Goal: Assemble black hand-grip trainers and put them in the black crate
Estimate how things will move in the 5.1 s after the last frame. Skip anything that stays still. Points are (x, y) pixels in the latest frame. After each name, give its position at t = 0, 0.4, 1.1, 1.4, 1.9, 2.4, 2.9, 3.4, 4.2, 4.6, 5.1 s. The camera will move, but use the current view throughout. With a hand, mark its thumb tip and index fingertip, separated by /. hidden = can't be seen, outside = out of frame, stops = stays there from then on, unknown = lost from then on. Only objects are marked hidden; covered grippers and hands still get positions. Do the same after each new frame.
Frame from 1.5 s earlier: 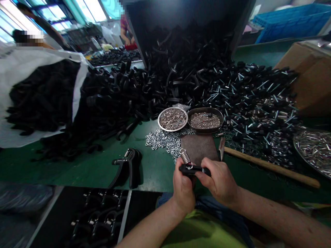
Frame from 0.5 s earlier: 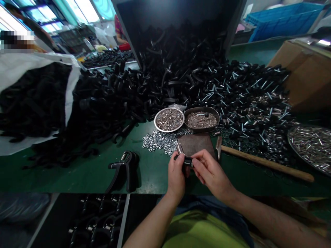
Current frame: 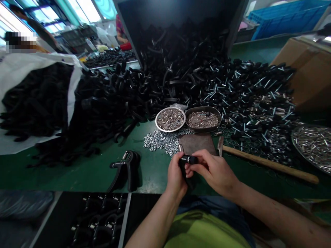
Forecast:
black grip handle with metal spring: (184, 163) (183, 163) (182, 163) (179, 161) (179, 162) (181, 162) (190, 166) (186, 168) (179, 169) (175, 167) (184, 164)
adjustment bolt with black knob: (192, 160) (188, 158) (194, 161) (194, 157) (202, 148) (203, 142) (203, 142) (203, 142) (203, 142) (183, 147) hidden
left hand: (183, 152)/(185, 161) (182, 152)/(185, 160) (182, 155)/(184, 159) (178, 151)/(183, 155) (176, 150)/(183, 158) (179, 153)/(184, 154) (182, 151)/(199, 160) (175, 153)/(196, 152) (178, 156)/(184, 160) (175, 158)/(180, 160) (184, 156)/(189, 157)
right hand: (193, 165)/(191, 159) (194, 166)/(189, 161) (195, 163)/(191, 163) (202, 164)/(194, 166) (203, 147)/(200, 146) (186, 169)/(180, 162) (195, 147)/(190, 145) (193, 164)/(184, 159) (189, 150)/(185, 148) (184, 150)/(184, 147) (232, 118)/(238, 118)

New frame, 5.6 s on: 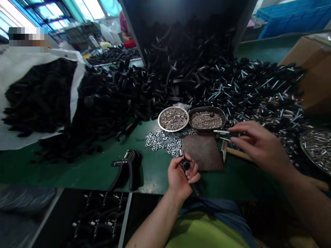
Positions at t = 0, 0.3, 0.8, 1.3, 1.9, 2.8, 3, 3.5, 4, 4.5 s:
black grip handle with metal spring: (186, 166) (186, 166) (188, 164) (187, 167) (187, 165) (188, 163) (188, 161) (192, 156) (195, 158) (195, 158)
adjustment bolt with black knob: (228, 132) (195, 167) (199, 164) (195, 165) (197, 165) (199, 165) (196, 164) (198, 159) (197, 163) (197, 164)
left hand: (183, 158)/(188, 159) (186, 158)/(191, 160) (188, 157)/(191, 161) (185, 159)/(187, 161) (185, 159)/(187, 161) (188, 158)/(188, 159) (186, 156)/(188, 158) (203, 164)/(189, 151) (202, 170)/(194, 153) (203, 169)/(194, 153)
right hand: (235, 137)/(230, 131) (211, 178)/(194, 172) (204, 171)/(198, 169) (199, 165)/(193, 163) (196, 167)/(192, 162) (200, 157)/(194, 160) (196, 162)/(193, 160) (196, 149)/(197, 155) (176, 114)/(177, 116) (176, 114)/(177, 115)

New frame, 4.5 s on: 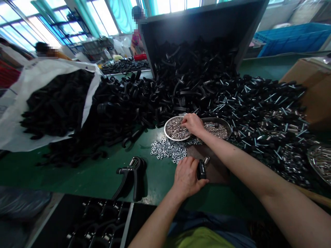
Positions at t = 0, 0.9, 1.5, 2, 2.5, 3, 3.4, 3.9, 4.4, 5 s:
black grip handle with metal spring: (201, 169) (201, 171) (203, 171) (193, 164) (196, 168) (199, 167) (201, 163) (203, 172) stops
adjustment bolt with black knob: (203, 176) (203, 175) (204, 176) (187, 157) (187, 161) (192, 162) (199, 169) (206, 177) stops
hammer with wooden handle: (295, 187) (295, 187) (295, 187) (295, 187) (295, 187) (295, 187) (295, 187) (271, 177) (273, 178) (256, 184)
left hand: (209, 182)/(200, 163) (207, 181)/(200, 164) (208, 181)/(204, 162) (186, 154)/(191, 156) (184, 157)/(195, 162) (190, 157)/(198, 162) (207, 167)/(202, 160) (209, 182)/(202, 165) stops
right hand: (182, 124)/(183, 124) (200, 161)/(202, 163) (217, 134)/(220, 133) (222, 127)/(218, 127) (203, 162)/(203, 164) (207, 161)/(205, 164) (208, 165)/(203, 162) (240, 170)/(239, 163) (250, 169)/(241, 158) (236, 176)/(226, 164)

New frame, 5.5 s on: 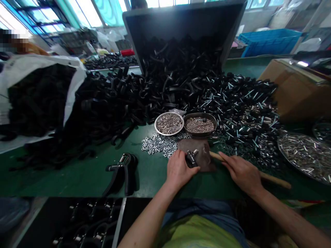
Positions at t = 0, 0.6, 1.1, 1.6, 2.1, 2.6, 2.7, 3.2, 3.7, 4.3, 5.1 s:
black grip handle with metal spring: (190, 159) (208, 173) (207, 170) (202, 173) (197, 177) (197, 172) (197, 171) (196, 172) stops
adjustment bolt with black knob: (194, 164) hidden hidden hidden hidden hidden hidden hidden (202, 164) stops
hammer with wooden handle: (241, 168) (242, 158) stops
black hooked grip handle: hidden (130, 128) (116, 123) (182, 161) (179, 168) (181, 168) (182, 169) (186, 173) (183, 166) stops
left hand: (197, 167)/(187, 156) (140, 128)/(140, 130) (125, 126)/(123, 120) (195, 170)/(188, 159) (198, 171)/(193, 163) (197, 175)/(183, 149) (198, 176)/(184, 152) (200, 182)/(190, 156) (164, 127)/(163, 126) (162, 123)/(161, 125) (187, 162)/(188, 163)
right hand: (225, 163)/(221, 153) (202, 157)/(203, 160) (203, 155)/(201, 156) (206, 161)/(200, 160) (201, 172)/(192, 167) (191, 165)/(191, 172) (191, 162)/(192, 169) (191, 165)/(192, 167) (178, 125)/(177, 127) (176, 124)/(175, 124) (203, 150)/(202, 146)

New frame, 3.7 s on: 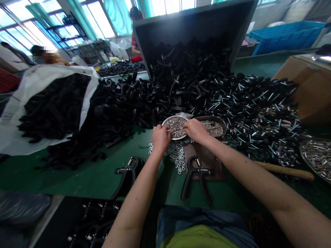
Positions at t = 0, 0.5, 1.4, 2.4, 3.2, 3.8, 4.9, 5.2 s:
black grip handle with metal spring: (201, 177) (201, 177) (202, 178) (202, 179) (201, 178) (196, 178) (187, 185) (187, 180)
hammer with wooden handle: (261, 166) (261, 166) (261, 166) (254, 183) (264, 195) (279, 199) (254, 199) (278, 207)
black hooked grip handle: (190, 173) (190, 173) (191, 171) (191, 170) (189, 172) (190, 175) (188, 190) (189, 187)
left hand: (171, 132)/(170, 130) (168, 128)/(167, 129) (195, 168)/(195, 170) (196, 175)/(196, 167) (190, 180)/(189, 178) (193, 182)/(190, 183) (186, 185)/(187, 188) (186, 183)/(187, 189)
right hand: (185, 129)/(184, 131) (182, 129)/(181, 128) (212, 157)/(210, 152) (235, 173)/(228, 171) (249, 183)/(239, 173) (250, 183)/(239, 169) (233, 183)/(220, 171) (249, 191)/(236, 173)

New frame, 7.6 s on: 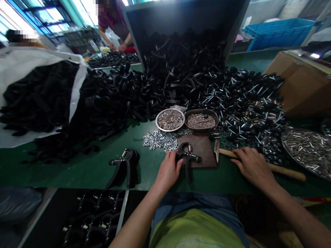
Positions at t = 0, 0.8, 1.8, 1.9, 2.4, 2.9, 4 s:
black grip handle with metal spring: (188, 162) (187, 163) (188, 155) (188, 155) (188, 155) (188, 155) (188, 159)
hammer with wooden handle: (250, 161) (240, 162) (239, 147) stops
black hooked grip handle: (180, 155) (181, 153) (200, 158) stops
left hand: (181, 159)/(180, 153) (177, 161)/(182, 151) (191, 134)/(192, 134) (195, 128)/(195, 129) (197, 123)/(198, 122) (193, 134)/(194, 134) (189, 145)/(189, 146)
right hand: (233, 158)/(234, 153) (221, 156)/(214, 145) (207, 122)/(208, 124) (208, 121)/(208, 122) (201, 120)/(197, 120) (211, 110)/(211, 109) (200, 127)/(198, 127)

